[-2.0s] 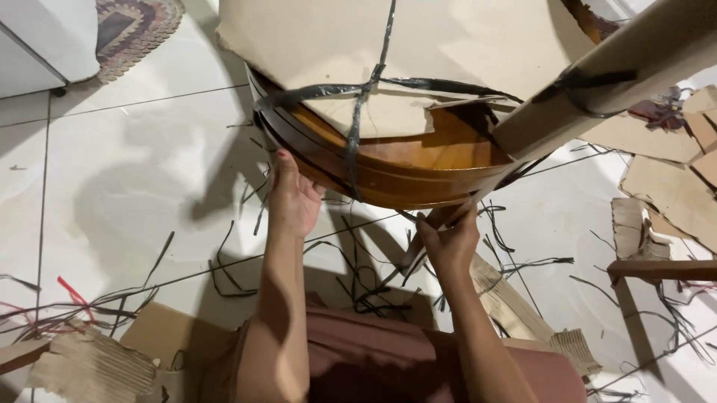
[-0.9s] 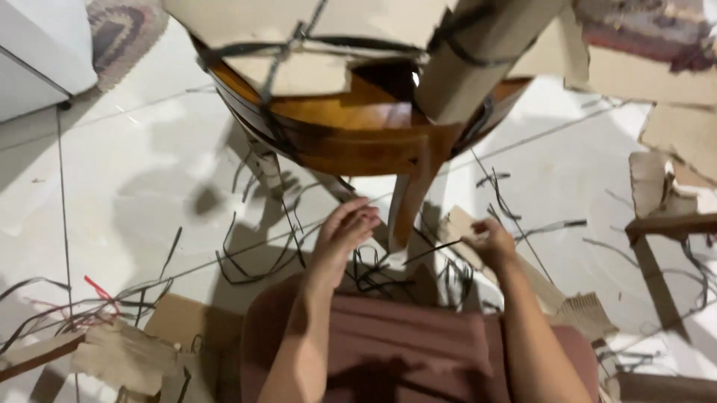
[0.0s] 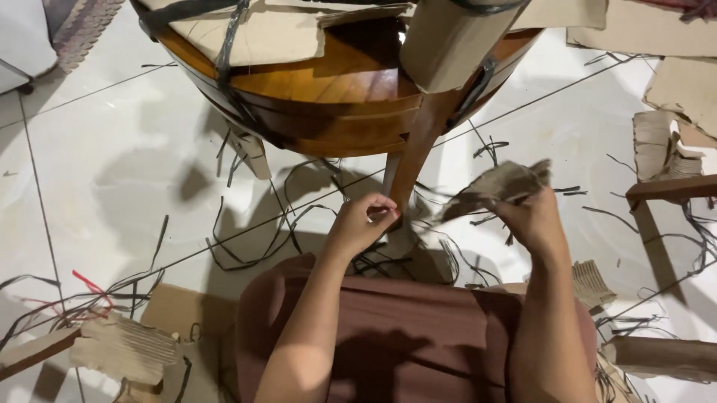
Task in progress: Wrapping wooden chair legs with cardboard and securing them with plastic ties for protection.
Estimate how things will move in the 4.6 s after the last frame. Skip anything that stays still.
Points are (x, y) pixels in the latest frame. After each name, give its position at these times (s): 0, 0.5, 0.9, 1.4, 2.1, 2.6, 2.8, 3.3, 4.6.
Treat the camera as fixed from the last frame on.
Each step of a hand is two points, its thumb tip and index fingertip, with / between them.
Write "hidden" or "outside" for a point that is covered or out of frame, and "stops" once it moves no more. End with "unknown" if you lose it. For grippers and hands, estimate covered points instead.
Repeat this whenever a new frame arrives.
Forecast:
corrugated cardboard strip: (493, 190) (417, 195) (400, 188) (405, 185) (394, 187) (396, 186) (394, 187) (387, 191) (403, 161)
wide black plastic tie: (435, 222) (459, 222) (477, 222) (458, 151) (432, 153) (448, 151) (394, 161) (379, 171) (410, 179)
left hand: (396, 216)/(395, 209) (401, 203)/(392, 203) (386, 188)/(380, 185) (394, 182)/(377, 183) (395, 163)/(392, 143) (392, 159)/(379, 148) (390, 160)/(384, 157) (389, 163)/(385, 162) (409, 171)/(418, 171)
right hand: (469, 195)/(476, 182) (427, 201)/(434, 188) (474, 242)/(486, 225) (450, 178)/(458, 159) (411, 161)/(416, 143) (411, 162)/(457, 144) (411, 161)/(455, 159) (416, 160)/(424, 151) (420, 175)/(430, 170)

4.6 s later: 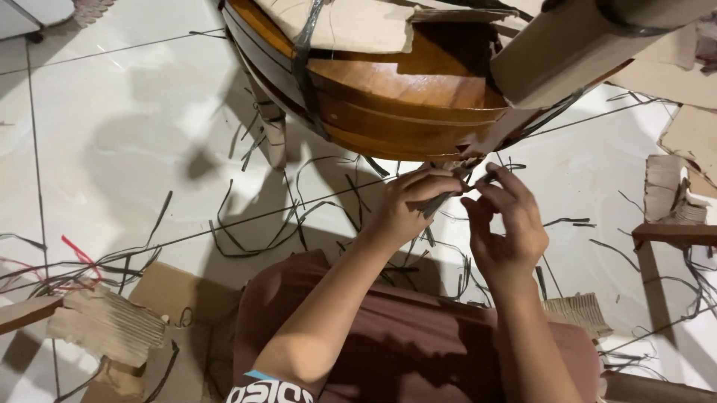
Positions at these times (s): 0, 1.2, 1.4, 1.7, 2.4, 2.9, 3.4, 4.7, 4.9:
corrugated cardboard strip: (454, 174) (422, 188) stops
wide black plastic tie: (454, 193) (463, 179) (464, 183) (452, 184) (437, 183) (449, 172) stops
left hand: (451, 184)/(462, 186) (462, 176)/(464, 168) (463, 176)/(462, 167) (443, 199)/(441, 197) (424, 182)/(428, 187) (424, 160)/(429, 166) (417, 166)/(419, 164) (452, 176)/(444, 175) (448, 173)/(437, 171)
right hand: (466, 190)/(479, 187) (475, 186)/(457, 190) (473, 186)/(460, 193) (471, 188)/(461, 193) (464, 190)/(464, 199) (474, 199)/(464, 206) (478, 185)/(461, 199) (450, 173)/(447, 188) (448, 171)/(445, 182)

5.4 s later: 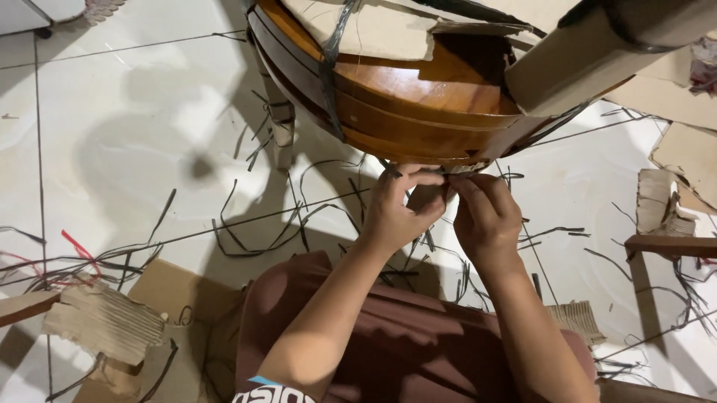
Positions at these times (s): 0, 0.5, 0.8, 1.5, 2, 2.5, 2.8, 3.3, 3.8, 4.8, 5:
wide black plastic tie: (446, 175) (448, 177) (446, 178) (459, 185) stops
black plastic tie: (549, 232) (549, 232) (549, 232) (549, 232) (549, 232) (549, 232) (554, 234) (499, 249) (491, 257) (466, 222) (455, 207)
left hand: (450, 188)/(437, 171) (454, 193)/(415, 153) (442, 193)/(410, 170) (470, 361)/(456, 332) (481, 318)/(467, 314) (500, 310)/(477, 310) (506, 309)/(477, 311) (494, 293)/(473, 253) (453, 238)/(459, 238) (425, 208)/(405, 193) (415, 204)/(406, 196)
right hand: (467, 175)/(452, 179) (461, 184)/(457, 187) (455, 186)/(452, 188) (474, 307)/(473, 300) (477, 292)/(478, 296) (485, 274)/(491, 272) (498, 258)/(497, 253) (495, 236)/(492, 234) (492, 243)/(491, 246) (513, 226)/(514, 230) (486, 204)/(484, 205)

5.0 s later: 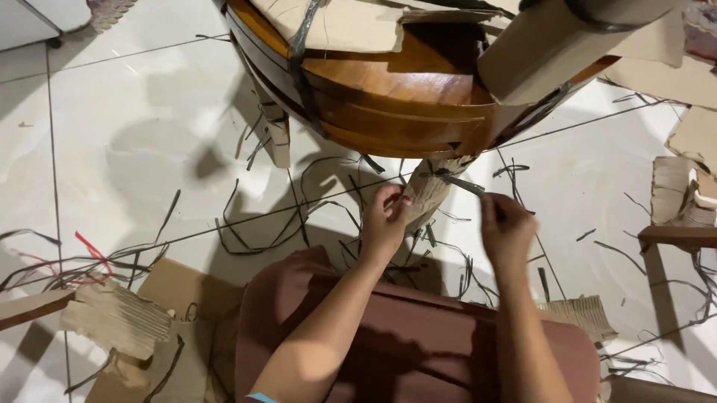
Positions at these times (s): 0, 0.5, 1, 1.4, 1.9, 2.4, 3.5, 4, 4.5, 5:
black plastic tie: (448, 201) (426, 202) (418, 193) (388, 187) (430, 203) (440, 208) (429, 199) (432, 208) (426, 208) (416, 194)
left hand: (412, 199)/(403, 191) (409, 190)/(412, 185) (414, 173)/(419, 169) (410, 188)/(407, 190) (426, 204)/(427, 206) (421, 196)/(436, 198) (428, 193)/(425, 185) (436, 212)/(428, 210) (420, 198)/(420, 204) (413, 190)/(412, 197)
right hand: (485, 197)/(484, 198) (444, 202)/(438, 190) (418, 190)/(433, 179) (419, 193)/(449, 183) (429, 197)/(454, 196) (437, 220)/(429, 220) (437, 204)/(431, 204) (437, 206)/(433, 209) (431, 206)/(434, 212) (454, 185)/(453, 195)

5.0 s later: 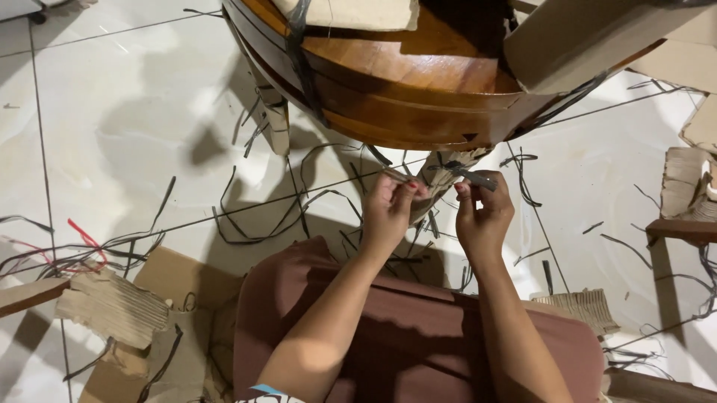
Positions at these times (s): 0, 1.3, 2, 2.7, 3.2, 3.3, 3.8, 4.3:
left hand: (417, 181)/(416, 188) (420, 183)/(424, 187) (428, 184)/(426, 180) (418, 193)/(397, 164) (418, 195)/(396, 169) (418, 194)/(397, 175) (414, 204)/(406, 181) (373, 201)/(367, 178)
right hand: (461, 177)/(460, 188) (427, 199)/(431, 206) (431, 185)/(427, 196) (438, 186)/(430, 190) (424, 191)/(425, 192) (423, 192)/(425, 193) (448, 226)/(445, 220) (401, 257)/(405, 254)

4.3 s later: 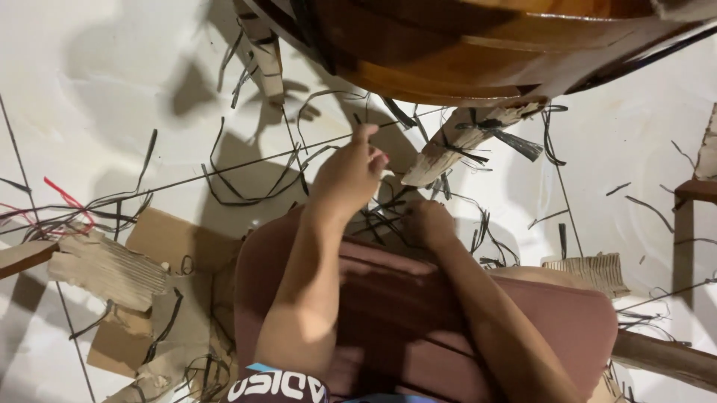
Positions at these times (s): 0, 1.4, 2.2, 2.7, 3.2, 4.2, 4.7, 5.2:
thin black plastic tie: (401, 205) (426, 182) (463, 170) (446, 156) (431, 144) (439, 182) (438, 173) (427, 172)
left hand: (385, 165)/(378, 137) (402, 170)/(406, 174) (397, 174)/(386, 146) (447, 125)/(439, 119) (410, 149)/(406, 151) (432, 177)/(450, 170) (437, 168)/(439, 159) (411, 154)/(409, 139)
right hand: (409, 220)/(413, 216) (451, 210)/(444, 188) (535, 166)/(537, 166) (478, 146)/(471, 152) (479, 155)/(478, 156) (437, 195)/(438, 187) (446, 181)/(436, 183) (433, 188)/(433, 189)

